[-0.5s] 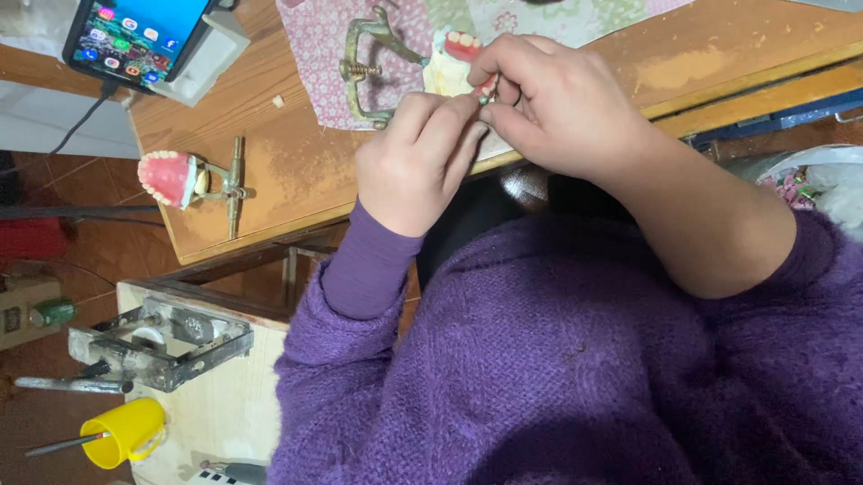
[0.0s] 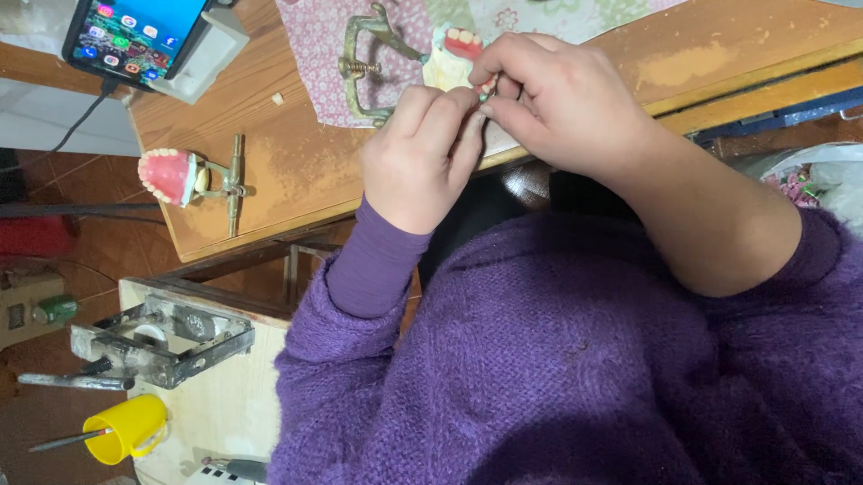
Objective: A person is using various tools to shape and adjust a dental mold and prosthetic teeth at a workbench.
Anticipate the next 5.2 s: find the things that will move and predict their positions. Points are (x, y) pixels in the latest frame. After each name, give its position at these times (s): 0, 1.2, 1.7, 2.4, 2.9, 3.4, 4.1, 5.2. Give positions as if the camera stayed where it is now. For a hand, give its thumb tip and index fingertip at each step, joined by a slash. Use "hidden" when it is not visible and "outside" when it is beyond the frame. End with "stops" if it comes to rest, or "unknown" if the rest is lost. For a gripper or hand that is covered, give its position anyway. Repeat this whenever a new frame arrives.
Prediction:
plaster dental mold with pink wax on brass articulator: (448, 67) (450, 69) (449, 70) (449, 71) (448, 72) (449, 73) (447, 73) (401, 55)
left hand: (475, 110)/(469, 93) (473, 122)/(467, 93) (473, 122)/(469, 95) (472, 124)/(467, 96) (470, 125)/(465, 97) (472, 125)/(464, 98) (475, 128)/(446, 77) (406, 159)/(377, 127)
right hand: (495, 100)/(484, 80) (490, 109)/(488, 86) (487, 103)/(490, 85) (489, 102)/(492, 85) (486, 106)/(493, 87) (485, 110)/(490, 90) (498, 109)/(484, 75) (530, 92)/(532, 32)

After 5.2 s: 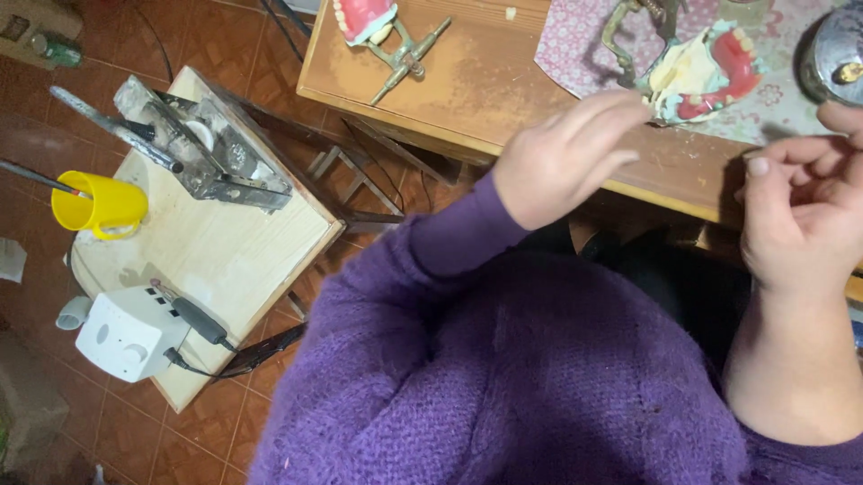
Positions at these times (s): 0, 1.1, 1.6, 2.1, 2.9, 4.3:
small ivory prosthetic tooth: hidden (648, 165) (661, 195) (648, 197) (646, 200) hidden
left hand: (629, 147)/(637, 102) (643, 169)/(657, 155) (651, 207)/(669, 184) (642, 209)/(649, 191) (643, 211)/(640, 199) (651, 198)/(664, 192)
right hand: (764, 164)/(829, 115) (665, 189)/(656, 177) (671, 207)/(668, 204) (656, 210)/(649, 205) (658, 203)/(658, 197) (670, 208)/(657, 205)

